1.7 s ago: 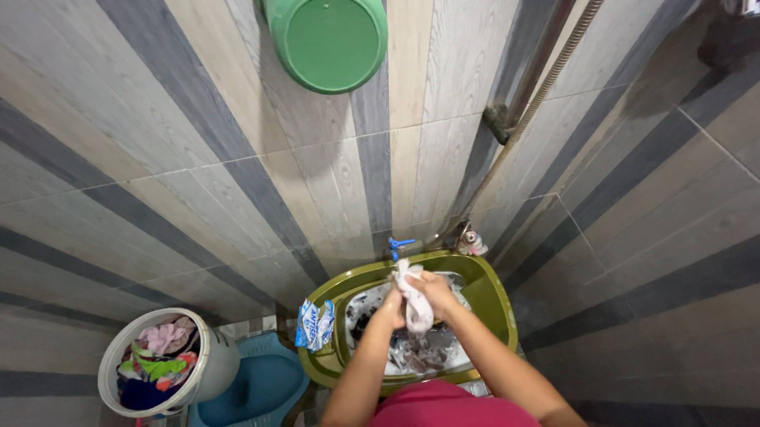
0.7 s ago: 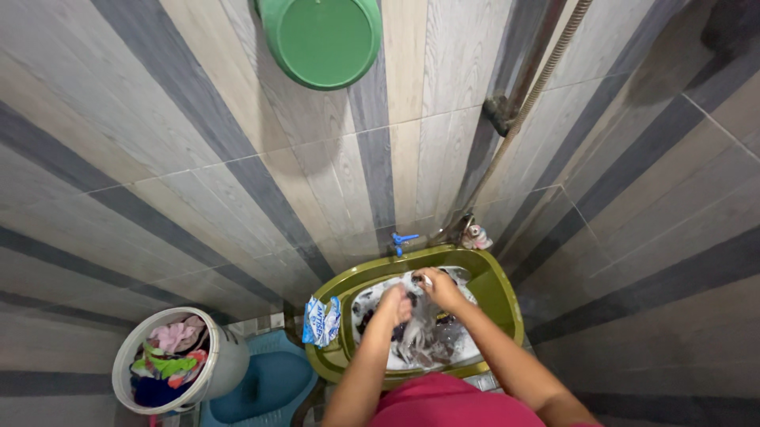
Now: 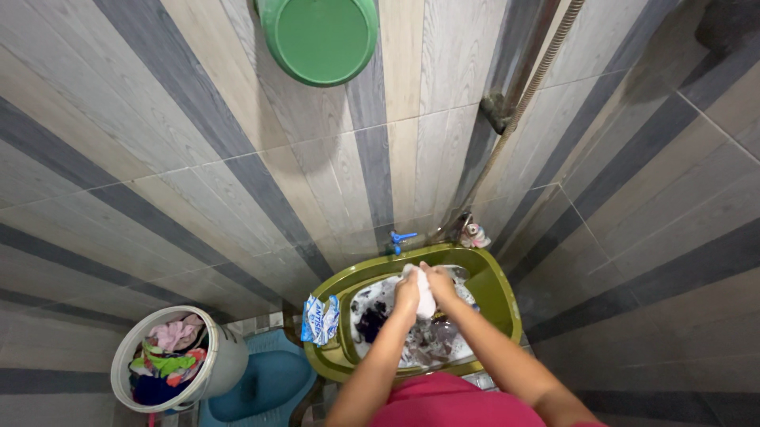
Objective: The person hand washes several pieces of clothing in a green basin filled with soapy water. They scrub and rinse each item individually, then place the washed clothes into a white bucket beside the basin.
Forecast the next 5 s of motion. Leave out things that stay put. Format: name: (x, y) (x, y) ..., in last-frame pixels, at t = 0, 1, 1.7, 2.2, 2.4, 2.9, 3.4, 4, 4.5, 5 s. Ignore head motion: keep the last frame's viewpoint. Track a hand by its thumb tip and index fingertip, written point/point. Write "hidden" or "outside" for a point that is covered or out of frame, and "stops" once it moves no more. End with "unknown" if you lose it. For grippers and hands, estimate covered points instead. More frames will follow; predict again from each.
small white garment: (423, 293) (428, 301) (403, 297) (434, 294) (434, 294) (416, 283) (424, 293) (415, 279) (396, 313) (441, 286)
left hand: (415, 268)/(427, 274) (425, 275)/(433, 275) (421, 283)/(428, 293) (427, 272)/(436, 281) (435, 267)/(445, 277) (425, 289)/(436, 302) (413, 271)/(426, 273) (399, 268)/(408, 279) (402, 266)/(414, 279) (428, 272)/(440, 278)
right hand: (420, 264)/(418, 276) (419, 276)/(414, 260) (392, 295)/(395, 298) (433, 259)/(433, 266) (437, 261)/(422, 266) (405, 276)/(406, 273) (424, 259)/(427, 268) (422, 293)/(424, 276) (403, 321)/(393, 306) (439, 263)/(427, 260)

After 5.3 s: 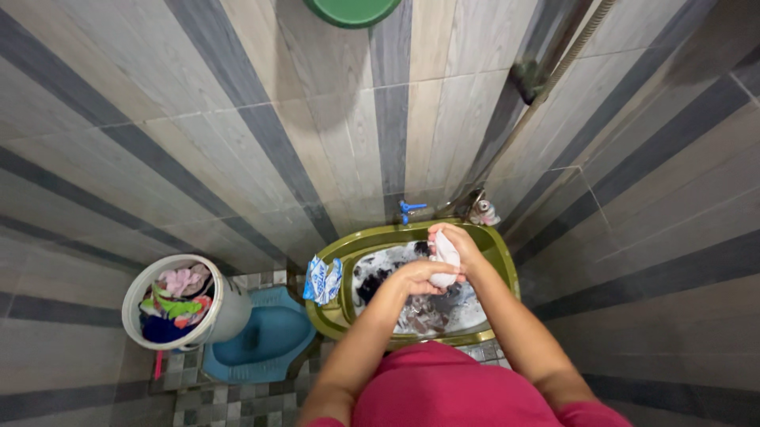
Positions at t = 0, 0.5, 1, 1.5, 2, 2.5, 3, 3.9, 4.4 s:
small white garment: (445, 259) (433, 260) (400, 255) (340, 289) (263, 332) (202, 299) (198, 279) stops
navy and red sock: (372, 286) (372, 286) (372, 286) (372, 286) (372, 286) (372, 286) (372, 286) (372, 286) (396, 321)
left hand: (455, 269)/(457, 268) (445, 273)/(437, 273) (413, 274)/(400, 257) (340, 307)/(323, 292) (220, 353)/(224, 352) (205, 368)/(214, 365) (233, 369)/(243, 363) (375, 318)/(378, 320) (373, 312)/(379, 316)
right hand: (441, 230)/(433, 231) (431, 235)/(428, 242) (405, 248)/(389, 241) (321, 294)/(316, 297) (238, 317)/(239, 316) (169, 312)/(173, 297) (236, 338)/(237, 334) (377, 308)/(365, 288) (388, 319)/(389, 309)

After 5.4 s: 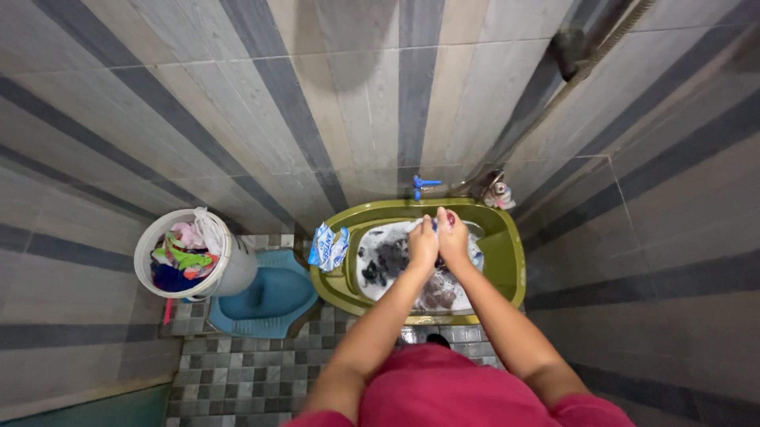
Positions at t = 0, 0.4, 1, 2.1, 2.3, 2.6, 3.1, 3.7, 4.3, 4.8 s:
navy and red sock: (443, 221) (441, 225) (446, 214) (427, 245) (420, 230) (424, 233) (400, 230) (409, 228) (407, 239) (430, 255)
left hand: (426, 217)/(437, 227) (414, 209)/(423, 211) (392, 193)/(401, 195) (422, 223)/(433, 225) (421, 220)/(432, 222) (404, 213)/(419, 218) (365, 211)/(374, 208) (363, 211)/(371, 208) (391, 217)/(401, 214) (386, 255)/(389, 262)
right hand: (440, 214)/(439, 217) (470, 207)/(455, 210) (493, 216)/(488, 220) (425, 219)/(429, 233) (412, 239)/(417, 243) (442, 206)/(432, 219) (446, 235)/(444, 225) (473, 207)/(470, 207) (425, 231)/(413, 234) (461, 244)/(455, 244)

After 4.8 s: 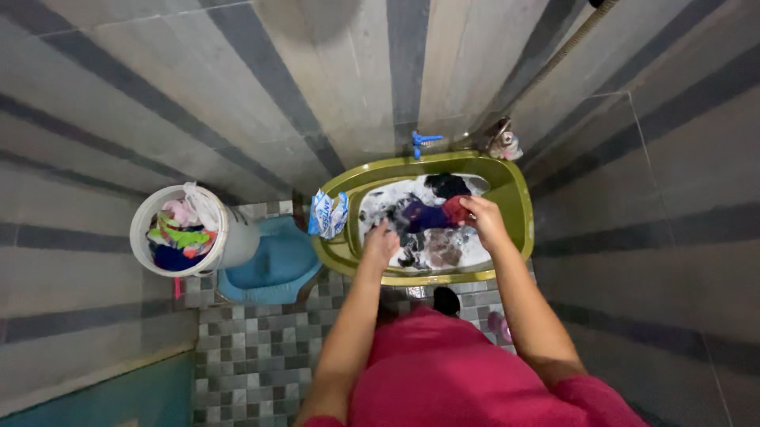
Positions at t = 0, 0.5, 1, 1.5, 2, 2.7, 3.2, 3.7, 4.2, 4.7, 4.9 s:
navy and red sock: (432, 215) (486, 223) (468, 239) (420, 202) (445, 204) (445, 181) (437, 201) (448, 199) (439, 181) (433, 218) (425, 191)
left hand: (386, 217)/(390, 223) (392, 230)/(397, 235) (412, 232)/(419, 236) (433, 190)/(449, 201) (444, 180)/(453, 189) (436, 186)/(418, 174) (425, 162)/(444, 172) (437, 170)/(447, 176) (411, 163)/(420, 177) (425, 178)/(440, 185) (423, 173)/(437, 179)
right hand: (464, 201)/(458, 201) (482, 227)/(488, 230) (435, 239)/(436, 238) (422, 218)/(426, 225) (455, 169)/(452, 182) (447, 171)/(442, 160) (430, 162)/(433, 173) (454, 158)/(455, 168) (438, 194)/(433, 180) (417, 178)/(423, 187) (415, 198)/(418, 200)

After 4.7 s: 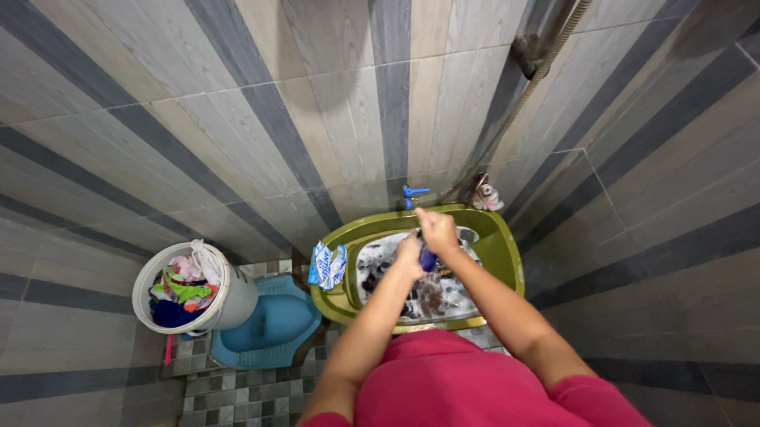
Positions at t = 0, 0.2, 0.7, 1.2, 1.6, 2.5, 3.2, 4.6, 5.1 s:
navy and red sock: (426, 256) (417, 233) (433, 231) (434, 241) (436, 249) (460, 251) (430, 254) (451, 227) (454, 209)
left hand: (417, 223)/(431, 229) (416, 220)/(428, 224) (409, 212)/(428, 214) (418, 222)/(434, 226) (415, 232)/(418, 234) (421, 256)/(421, 257) (421, 253)/(440, 264) (449, 205)/(433, 198) (462, 230)/(458, 237)
right hand: (410, 219)/(416, 228) (409, 236)/(412, 238) (441, 207)/(444, 203) (408, 245)/(413, 248) (447, 244)/(454, 247) (472, 261)/(468, 253) (430, 265)/(425, 260) (455, 207)/(438, 206) (442, 197)/(441, 194)

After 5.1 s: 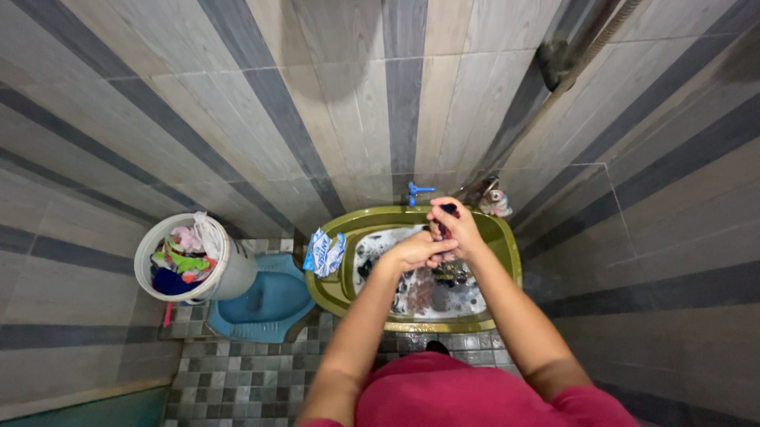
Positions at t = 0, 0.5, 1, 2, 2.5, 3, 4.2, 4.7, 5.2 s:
navy and red sock: (446, 222) (438, 246) (414, 249) (260, 275) (205, 264) (180, 256) stops
black garment: hidden hidden hidden hidden hidden hidden (351, 269) (386, 294) (383, 263)
left hand: (453, 244)/(450, 250) (443, 260)/(440, 258) (424, 262)/(416, 259) (217, 302)/(223, 299) (186, 330)/(196, 327) (189, 314)/(197, 312) (340, 292)/(346, 295) (348, 285)/(353, 288) (374, 268)/(374, 263)
right hand: (437, 209)/(436, 205) (429, 207)/(433, 229) (402, 222)/(403, 233) (247, 272)/(245, 260) (187, 267)/(194, 257) (193, 280)/(193, 277) (345, 284)/(343, 269) (385, 291)/(393, 284) (385, 236)/(391, 234)

